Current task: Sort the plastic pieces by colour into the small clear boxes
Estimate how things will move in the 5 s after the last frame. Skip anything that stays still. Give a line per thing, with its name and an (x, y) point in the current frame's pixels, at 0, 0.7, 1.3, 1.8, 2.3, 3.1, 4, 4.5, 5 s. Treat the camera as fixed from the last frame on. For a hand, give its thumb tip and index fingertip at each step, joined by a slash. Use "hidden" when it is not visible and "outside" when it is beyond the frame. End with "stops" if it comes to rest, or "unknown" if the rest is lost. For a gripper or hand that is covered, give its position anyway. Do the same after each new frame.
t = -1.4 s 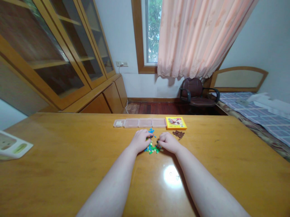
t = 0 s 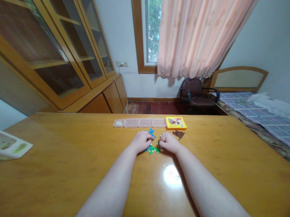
left hand: (151, 141)/(155, 140) (151, 140)/(155, 140) (151, 140)/(155, 140) (151, 140)/(155, 140) (150, 138)/(152, 139) (150, 140)/(154, 139) (143, 134)/(142, 137) (150, 138)/(153, 138) (147, 133)/(149, 133)
right hand: (160, 143)/(163, 149) (157, 140)/(160, 144) (159, 146)/(164, 142) (157, 143)/(161, 142) (158, 138)/(160, 144) (165, 129)/(162, 134) (160, 133)/(162, 140) stops

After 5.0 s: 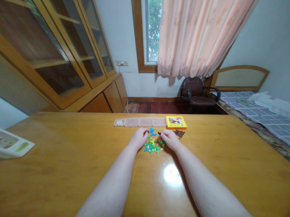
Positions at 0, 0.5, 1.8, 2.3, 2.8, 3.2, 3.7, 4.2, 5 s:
pile of mixed-colour plastic pieces: (154, 146) (152, 147) (151, 146) (148, 148) (150, 147) (152, 147) (152, 147) (152, 147) (148, 148)
right hand: (159, 133)/(160, 140) (159, 141)/(153, 136) (158, 146)/(149, 140) (152, 148)/(147, 142) (153, 144)/(150, 143) (156, 137)/(154, 131) (157, 135)/(155, 132) (156, 143)/(151, 142) (150, 150)/(145, 150)

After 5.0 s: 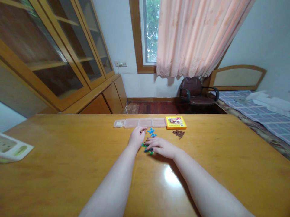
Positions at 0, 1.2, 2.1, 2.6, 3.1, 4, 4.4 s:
pile of mixed-colour plastic pieces: (149, 148) (158, 146) (163, 148) (165, 149) (161, 150) stops
left hand: (143, 132)/(147, 129) (160, 149)/(150, 138) (164, 154)/(163, 140) (168, 154)/(167, 140) (157, 143)/(161, 136) (151, 143)/(156, 142) (152, 141)/(158, 139)
right hand: (151, 151)/(145, 151) (162, 130)/(159, 134) (167, 130)/(165, 135) (179, 127)/(174, 131) (169, 126)/(165, 131) (162, 134)/(165, 142) (161, 134)/(165, 142)

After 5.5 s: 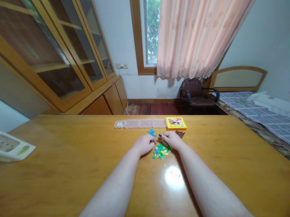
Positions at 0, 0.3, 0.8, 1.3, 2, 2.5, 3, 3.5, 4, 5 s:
left hand: (153, 143)/(157, 144) (153, 142)/(157, 143) (152, 140)/(156, 141) (151, 141)/(156, 137) (152, 143)/(157, 144) (154, 144)/(155, 147) (152, 142)/(156, 142) (153, 142)/(155, 143) (153, 143)/(157, 145) (152, 141)/(155, 140)
right hand: (160, 136)/(162, 142) (160, 135)/(164, 143) (160, 136)/(163, 142) (160, 138)/(161, 145) (159, 136)/(163, 144) (158, 139)/(161, 145) (157, 141)/(160, 146) (156, 142)/(160, 148) (159, 137)/(161, 144) (159, 139)/(161, 146)

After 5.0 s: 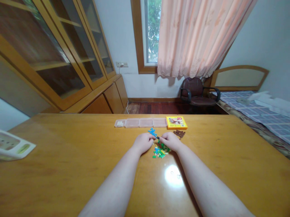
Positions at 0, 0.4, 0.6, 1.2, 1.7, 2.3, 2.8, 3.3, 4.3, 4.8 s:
left hand: (152, 140)/(156, 139) (152, 139)/(155, 139) (152, 139)/(156, 140) (153, 142)/(158, 142) (154, 145)/(161, 144) (154, 145)/(161, 142) (152, 140)/(156, 137) (152, 140)/(157, 137) (153, 145)/(155, 149) (154, 146)/(156, 148)

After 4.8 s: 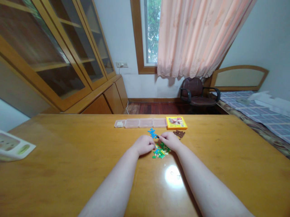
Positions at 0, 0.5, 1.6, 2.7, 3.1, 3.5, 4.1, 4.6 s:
left hand: (154, 146)/(155, 149) (153, 145)/(156, 147) (153, 143)/(157, 145) (155, 140)/(155, 143) (157, 145)/(155, 145) (157, 147)/(154, 148) (157, 145)/(154, 147) (156, 143)/(154, 145)

